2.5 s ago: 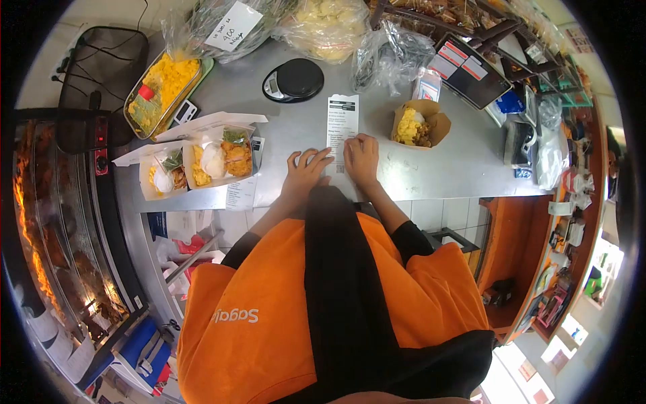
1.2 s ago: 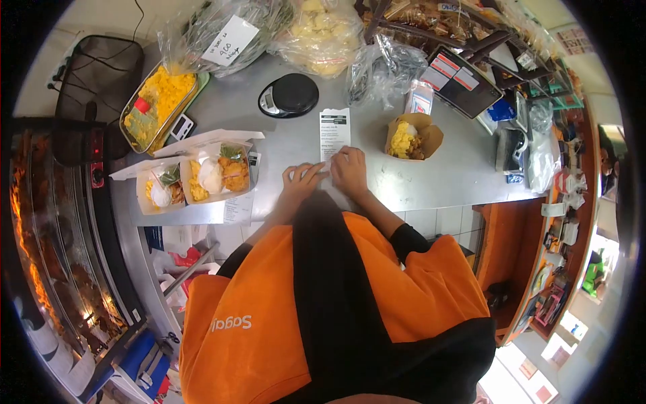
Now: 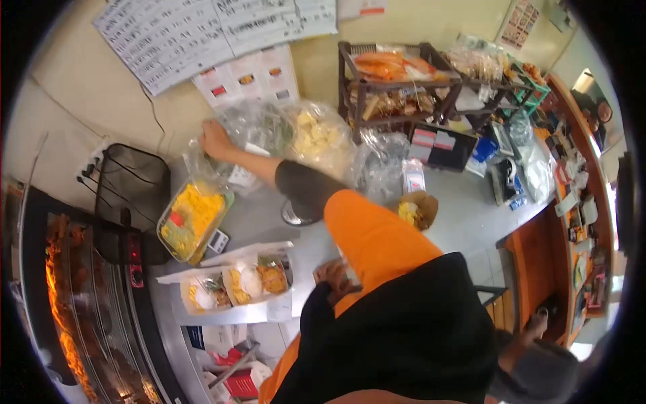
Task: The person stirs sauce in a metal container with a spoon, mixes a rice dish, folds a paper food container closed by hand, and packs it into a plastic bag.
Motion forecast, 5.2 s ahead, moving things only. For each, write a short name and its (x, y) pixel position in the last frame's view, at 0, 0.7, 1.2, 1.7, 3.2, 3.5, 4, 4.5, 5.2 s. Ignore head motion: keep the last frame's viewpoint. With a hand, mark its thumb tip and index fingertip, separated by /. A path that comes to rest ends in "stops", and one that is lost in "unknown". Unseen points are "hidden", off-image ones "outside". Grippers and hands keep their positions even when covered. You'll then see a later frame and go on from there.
brown paper food container: (418, 210) (418, 210) (418, 210) (418, 210) (412, 214) (410, 219) (418, 219) (418, 219) (415, 224)
small clear sachet of green leaves: (206, 160) (420, 206) (418, 212) (417, 218) hidden hidden hidden hidden hidden
left hand: (351, 282)/(348, 265) (354, 277)/(350, 263) (354, 275)/(349, 261) (351, 273)/(349, 258) (379, 243)/(385, 215) (409, 233)/(398, 200) (419, 219)/(413, 199) (422, 219)/(416, 198) (424, 229)/(416, 216)
right hand: (205, 134)/(206, 133) (429, 188)/(425, 183) (434, 180)/(430, 177) (465, 66)/(462, 60) (422, 234)/(425, 189) (419, 222)/(423, 200) (428, 217)/(424, 207) (434, 209)/(426, 202) (421, 230)/(424, 229)

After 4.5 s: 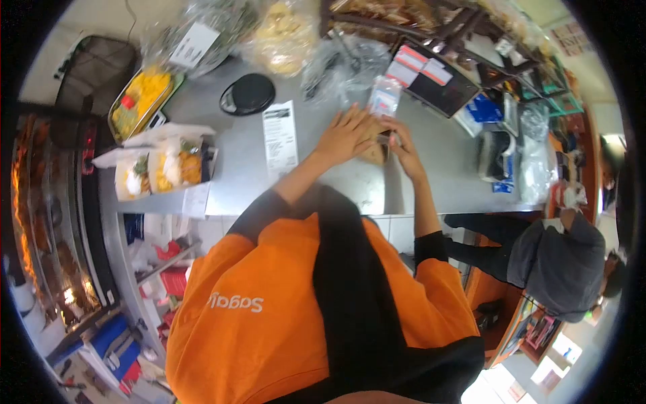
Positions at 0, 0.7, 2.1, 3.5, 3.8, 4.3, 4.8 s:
brown paper food container: (372, 143) (367, 148) (349, 159) stops
left hand: (373, 143)/(373, 115) (369, 153)/(364, 134) (345, 168)/(345, 159) (348, 161)/(346, 155) (347, 161)/(346, 155) unknown
right hand: (390, 136)/(384, 124) (368, 156)/(373, 156) (353, 157)/(356, 152) (392, 108)/(404, 94) (417, 101)/(424, 85) (411, 104)/(416, 89) (408, 108)/(411, 96)

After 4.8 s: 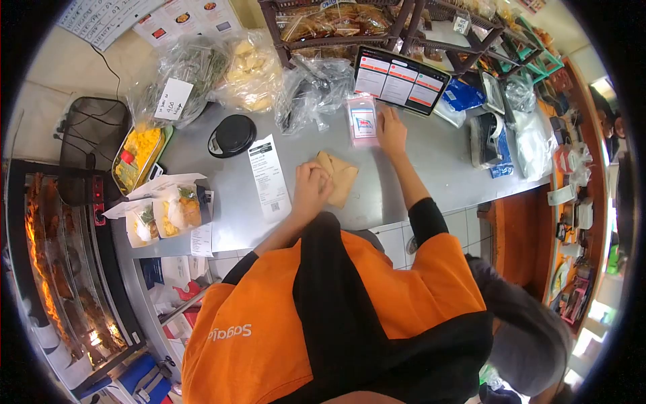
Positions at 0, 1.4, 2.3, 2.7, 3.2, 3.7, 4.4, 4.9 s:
right hand: (381, 116)/(381, 103) (349, 165)/(348, 164) (335, 186)/(338, 177) (334, 181)/(339, 173) stops

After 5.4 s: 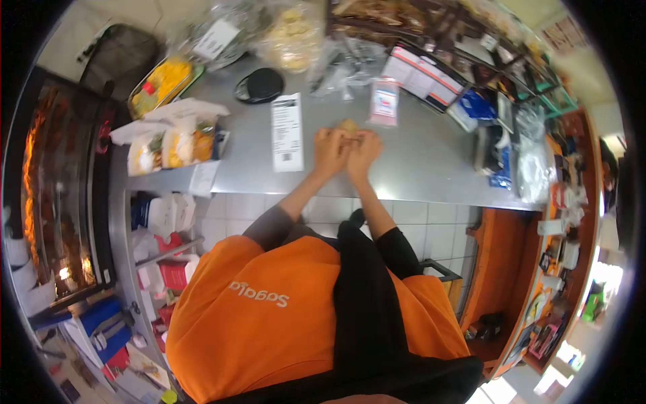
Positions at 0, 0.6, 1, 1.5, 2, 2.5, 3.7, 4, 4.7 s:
brown paper food container: (348, 136) (341, 147) (345, 143) (350, 146) (349, 148) (345, 140) (332, 150) (345, 145) (347, 146)
strip of clear tape: hidden (500, 148) (476, 144) (431, 140) (362, 139) hidden hidden hidden hidden
left hand: (345, 143)/(345, 136) (351, 137)/(353, 133) (348, 138)/(347, 135) (350, 143)/(352, 139) (346, 143)/(351, 139) (343, 142)/(349, 137) (380, 160)/(367, 141) (411, 143)/(398, 126) (432, 100)/(418, 87)
right hand: (354, 140)/(359, 134) (501, 154)/(499, 159) (498, 169)/(497, 161) (474, 166)/(473, 161) (382, 140)/(381, 141) (348, 145)/(358, 143) (525, 170)/(524, 170) (536, 170)/(537, 171) (573, 149)/(575, 150)

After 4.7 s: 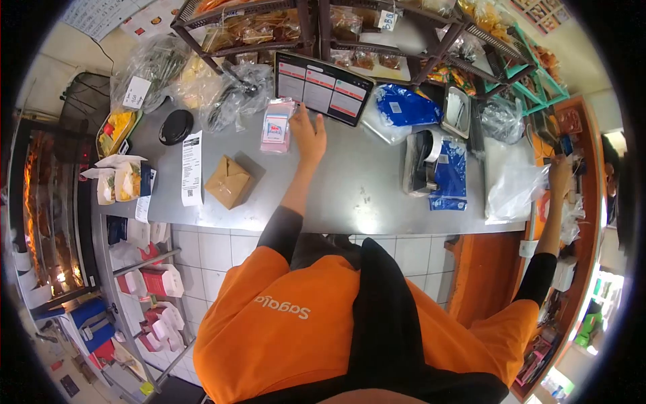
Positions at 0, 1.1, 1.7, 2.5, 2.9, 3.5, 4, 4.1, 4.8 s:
clear plastic bag: (518, 187) (466, 305) (450, 298) (328, 284) (253, 266) (180, 290) (161, 285) (158, 284) (210, 255)
left hand: (321, 116)/(303, 104) (335, 92)/(318, 91) (343, 105)/(340, 102) (337, 240)/(342, 226) (240, 283)/(239, 274) (160, 287)/(161, 282) (136, 286)/(140, 281) (133, 284)/(129, 278) (195, 271)/(191, 263)
right hand: (558, 155)/(561, 156) (507, 325)/(494, 330) (477, 304)/(477, 304) (337, 236)/(336, 222) (254, 272)/(254, 257) (192, 273)/(188, 267) (169, 269)/(176, 268) (174, 271)/(181, 267) (214, 255)/(215, 246)

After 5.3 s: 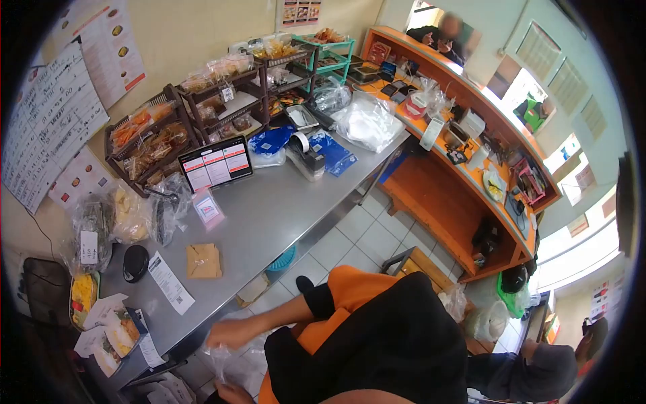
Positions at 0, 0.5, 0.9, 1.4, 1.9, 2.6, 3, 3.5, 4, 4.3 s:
brown paper food container: (204, 261) (204, 261) (203, 256) (212, 258) (264, 219) (290, 169) (264, 220) (237, 220) (228, 250) (205, 258)
clear plastic bag: (240, 364) (229, 379) (232, 365) (224, 311) (235, 192) (289, 195) (275, 194) (218, 217) (191, 253) (178, 252)
left hand: (229, 368)/(216, 368) (227, 377)/(216, 376) (215, 379)/(202, 377) (183, 315)/(161, 308) (178, 201)/(151, 180) (249, 185)/(232, 169) (246, 222)/(237, 200) (226, 240)/(214, 222) (168, 275)/(162, 266) (156, 272)/(150, 265)
right hand: (226, 345)/(221, 341) (253, 331)/(246, 333) (189, 276)/(178, 252) (211, 273)/(197, 250) (255, 228)/(252, 219) (315, 161)/(279, 145) (263, 216)/(258, 216) (217, 207)/(218, 209) (204, 263)/(209, 255) (186, 265)/(186, 243)

